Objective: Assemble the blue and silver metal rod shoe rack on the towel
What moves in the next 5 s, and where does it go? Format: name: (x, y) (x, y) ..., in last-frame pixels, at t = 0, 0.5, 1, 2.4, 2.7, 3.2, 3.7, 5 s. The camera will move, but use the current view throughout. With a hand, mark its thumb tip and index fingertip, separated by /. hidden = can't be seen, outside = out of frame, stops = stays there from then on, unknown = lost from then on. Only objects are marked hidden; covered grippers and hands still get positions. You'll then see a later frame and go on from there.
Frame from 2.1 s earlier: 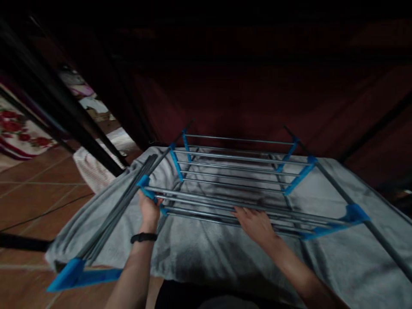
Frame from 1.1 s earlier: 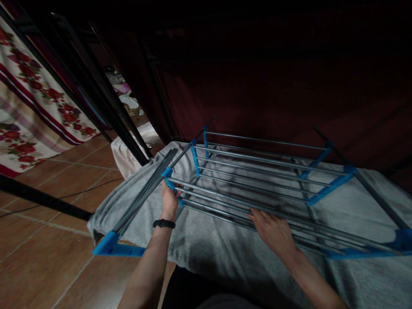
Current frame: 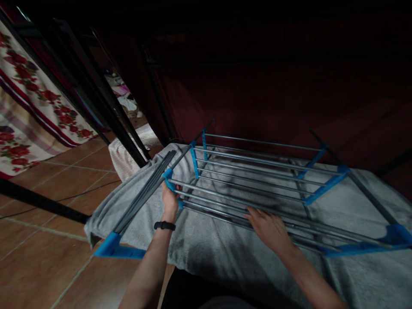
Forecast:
blue and silver shoe rack: (251, 187) (253, 180) (255, 178) (254, 176) (255, 176) (250, 179) (253, 184) (260, 178)
right hand: (249, 217)/(249, 212) (258, 216)/(257, 217) (279, 221)/(275, 221) (357, 245)/(352, 237) (358, 246)/(352, 239) (357, 247)/(353, 241) (348, 247)/(354, 254) (381, 246)/(398, 229)

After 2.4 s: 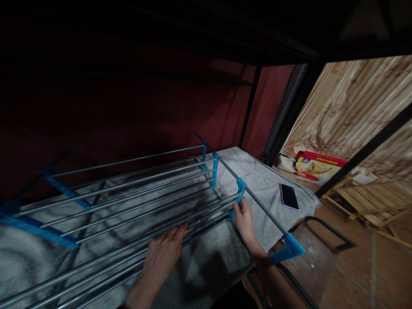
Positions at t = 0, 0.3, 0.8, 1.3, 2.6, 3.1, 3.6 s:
blue and silver shoe rack: (151, 202) (152, 201) (148, 208) (157, 208) (150, 204) stops
left hand: (182, 234)/(187, 226) (182, 233)/(188, 225) (185, 235)/(190, 226) (175, 247)/(174, 240) (204, 209)/(212, 199) stops
right hand: (235, 204)/(233, 200) (236, 204)/(234, 201) (235, 206)/(235, 202) (234, 209)/(238, 209) (238, 200)/(240, 184) stops

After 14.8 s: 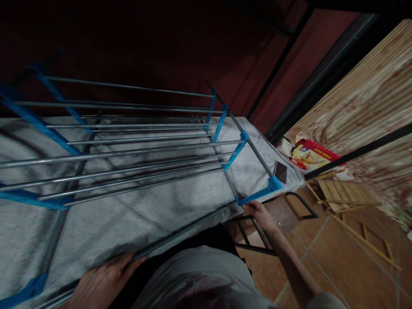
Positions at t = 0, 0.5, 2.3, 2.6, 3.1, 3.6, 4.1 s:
silver metal rod: (166, 240) (165, 241) (175, 242) (174, 240) (176, 236) stops
right hand: (243, 207)/(242, 206) (243, 207)/(241, 204) (67, 295)/(52, 301) (49, 308)/(45, 303) (59, 296)/(48, 298) (61, 297)/(46, 302) (62, 295)/(56, 295)

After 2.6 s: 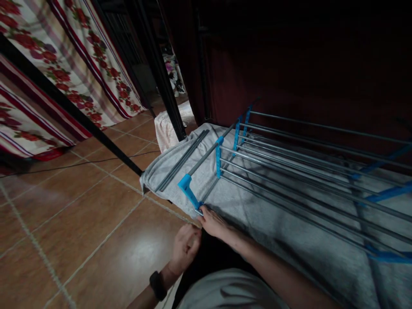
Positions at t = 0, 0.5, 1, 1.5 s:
left hand: (200, 235)/(204, 235) (200, 204)/(204, 203) (200, 208)/(202, 199) (197, 205)/(200, 200)

